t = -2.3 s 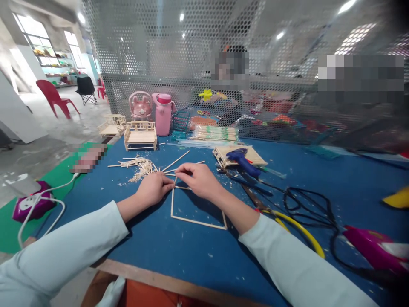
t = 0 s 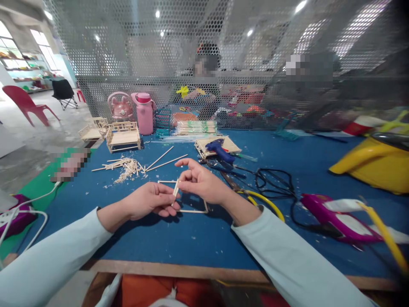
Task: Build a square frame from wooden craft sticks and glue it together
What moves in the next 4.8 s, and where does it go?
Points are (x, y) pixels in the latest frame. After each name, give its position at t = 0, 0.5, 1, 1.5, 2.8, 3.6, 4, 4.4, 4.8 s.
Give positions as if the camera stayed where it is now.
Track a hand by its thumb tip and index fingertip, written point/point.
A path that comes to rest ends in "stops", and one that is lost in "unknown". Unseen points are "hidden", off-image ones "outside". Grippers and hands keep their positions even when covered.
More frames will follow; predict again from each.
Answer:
short wooden sticks: (176, 189) (185, 175) (183, 174) (185, 173) (181, 171) (170, 174) (160, 168) (162, 174) (160, 174)
left hand: (181, 198)/(179, 199) (187, 181)/(191, 180) (177, 185)/(179, 192) (181, 180)/(180, 188) (177, 178)/(177, 185) (170, 182)/(168, 164) (166, 175)/(162, 158) (166, 183)/(167, 167) (155, 181)/(159, 167)
right hand: (178, 184)/(176, 167) (183, 171)/(185, 176) (181, 172)/(187, 179) (183, 173)/(188, 178) (182, 177)/(175, 173) (166, 175)/(170, 185) (160, 166)/(158, 170) (160, 170)/(160, 174) (159, 169)/(157, 172)

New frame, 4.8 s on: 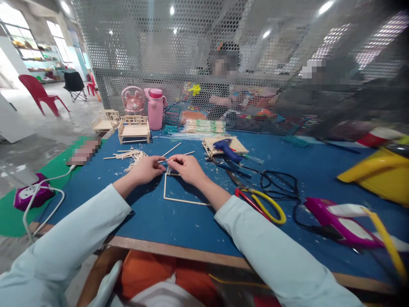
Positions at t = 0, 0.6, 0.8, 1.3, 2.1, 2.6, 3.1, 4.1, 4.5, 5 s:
short wooden sticks: (168, 166) (168, 168) (168, 168) (168, 166) (172, 163) (179, 160) (181, 161) (179, 165) (179, 166) (185, 176)
left hand: (163, 172)/(167, 160) (163, 173)/(166, 156) (166, 172)/(167, 155) (166, 171)/(169, 160) (168, 174)/(174, 162) (173, 168)/(175, 168) (179, 170)/(179, 157) (187, 171)/(184, 166) (187, 173)/(186, 168) (193, 187)/(190, 185)
right hand: (168, 162)/(166, 165) (167, 163)/(165, 166) (167, 163)/(164, 167) (170, 164)/(166, 164) (172, 159)/(172, 159) (181, 155)/(181, 155) (178, 165)/(180, 166) (186, 178)/(181, 172) (185, 177)/(179, 176) (188, 173)/(183, 171)

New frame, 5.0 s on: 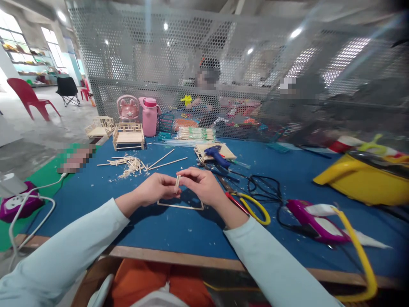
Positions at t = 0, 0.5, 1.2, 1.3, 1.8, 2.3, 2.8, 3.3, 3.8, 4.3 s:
short wooden sticks: (178, 182) (178, 184) (184, 181) (184, 180) (181, 181) (179, 179) (176, 173) (176, 172) (178, 172) (188, 185)
blue-handled cutting pliers: (215, 171) (215, 171) (215, 171) (215, 171) (215, 171) (215, 171) (215, 171) (212, 171) hidden (205, 151)
left hand: (185, 192)/(182, 190) (182, 195)/(183, 196) (180, 187)/(182, 190) (180, 187)/(182, 190) (188, 187)/(189, 183) (186, 186)/(183, 193) (182, 178)/(182, 183) (184, 177)/(181, 184) (185, 179)/(184, 186) (194, 192)/(188, 202)
right hand: (180, 178)/(176, 177) (177, 186)/(175, 181) (188, 172)/(188, 173) (187, 171)/(189, 173) (180, 178)/(181, 179) (185, 177)/(183, 162) (223, 179)/(219, 176) (219, 169)/(217, 169) (220, 147)/(225, 167) (198, 193)/(179, 168)

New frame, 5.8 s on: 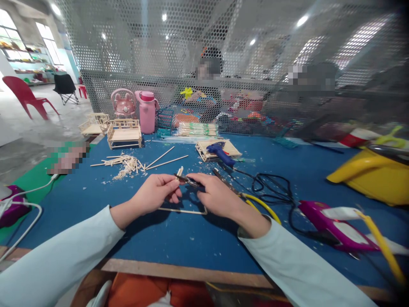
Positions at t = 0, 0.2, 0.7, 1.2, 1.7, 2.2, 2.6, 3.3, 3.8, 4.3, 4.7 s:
short wooden sticks: (179, 174) (178, 172) (176, 172) (180, 174) (181, 176) (180, 177) (178, 171) (176, 175) (167, 172) (172, 182) (174, 182)
blue-handled cutting pliers: (191, 182) (191, 181) (197, 178) (195, 183) (195, 183) (193, 183) (191, 177) (207, 165) (202, 173) (216, 176) (216, 176)
left hand: (186, 182)/(182, 191) (183, 176)/(184, 181) (180, 175)/(174, 185) (181, 178)/(175, 195) (180, 180)/(168, 194) (179, 181)/(171, 195) (177, 174)/(168, 188) (186, 176)/(185, 186) (175, 173)/(173, 182) (179, 174)/(182, 186) (183, 176)/(182, 186)
right hand: (200, 192)/(183, 186) (200, 190)/(184, 184) (198, 186)/(185, 181) (194, 189)/(191, 191) (202, 194)/(185, 181) (193, 189)/(187, 187) (195, 181)/(189, 176) (206, 179)/(197, 175) (206, 181)/(208, 158) (174, 201)/(176, 172) (172, 202)/(173, 174)

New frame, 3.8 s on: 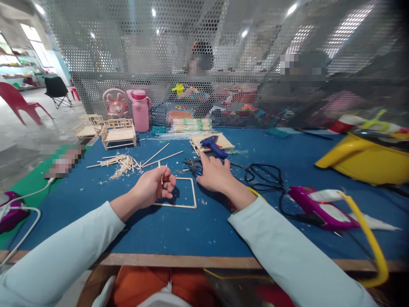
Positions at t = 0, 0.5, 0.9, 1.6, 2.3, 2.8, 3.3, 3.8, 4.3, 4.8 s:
short wooden sticks: (160, 169) (166, 177) (167, 177) (169, 175) (173, 180) (173, 181) (171, 180) (180, 171) stops
left hand: (168, 169)/(167, 177) (173, 170)/(175, 181) (176, 171)/(175, 180) (181, 177)/(179, 187) (174, 195)/(169, 192) (173, 194)/(167, 193) (173, 193)/(170, 195) (179, 184)/(179, 188) (181, 178)/(178, 192) (182, 179)/(179, 194)
right hand: (200, 175)/(201, 153) (168, 195)/(169, 167) (167, 196)/(167, 170) (174, 189)/(171, 172) (173, 179)/(172, 183) (174, 180)/(171, 185) (169, 182)/(169, 188) (181, 165)/(184, 172) (178, 170)/(183, 174) (176, 177)/(178, 182)

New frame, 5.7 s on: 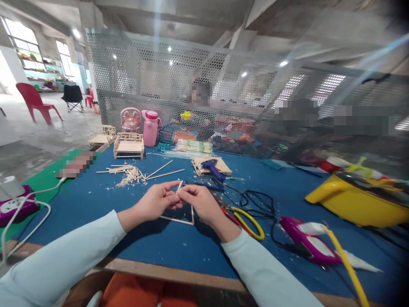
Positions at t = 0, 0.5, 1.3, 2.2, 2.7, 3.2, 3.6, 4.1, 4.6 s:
short wooden sticks: (179, 188) (171, 181) (171, 176) (172, 178) (172, 181) (174, 182) (175, 184) (171, 179) (170, 178)
blue-handled cutting pliers: (210, 187) (198, 190) (185, 166) (203, 173) (190, 190) (189, 190) (189, 193) (183, 191) (179, 186)
left hand: (184, 199)/(183, 183) (175, 189)/(176, 187) (177, 183)/(177, 184) (179, 186)/(176, 187) (179, 187)/(175, 192) (180, 191)/(175, 196) (178, 192)/(175, 200) (171, 183)/(173, 190) (170, 178)/(169, 189)
right hand: (177, 190)/(177, 197) (206, 209)/(208, 208) (195, 178)/(202, 188) (200, 193)/(194, 172) (207, 208)/(184, 182) (207, 208)/(185, 184) (198, 207)/(180, 187) (191, 204)/(177, 190) (189, 204)/(179, 187)

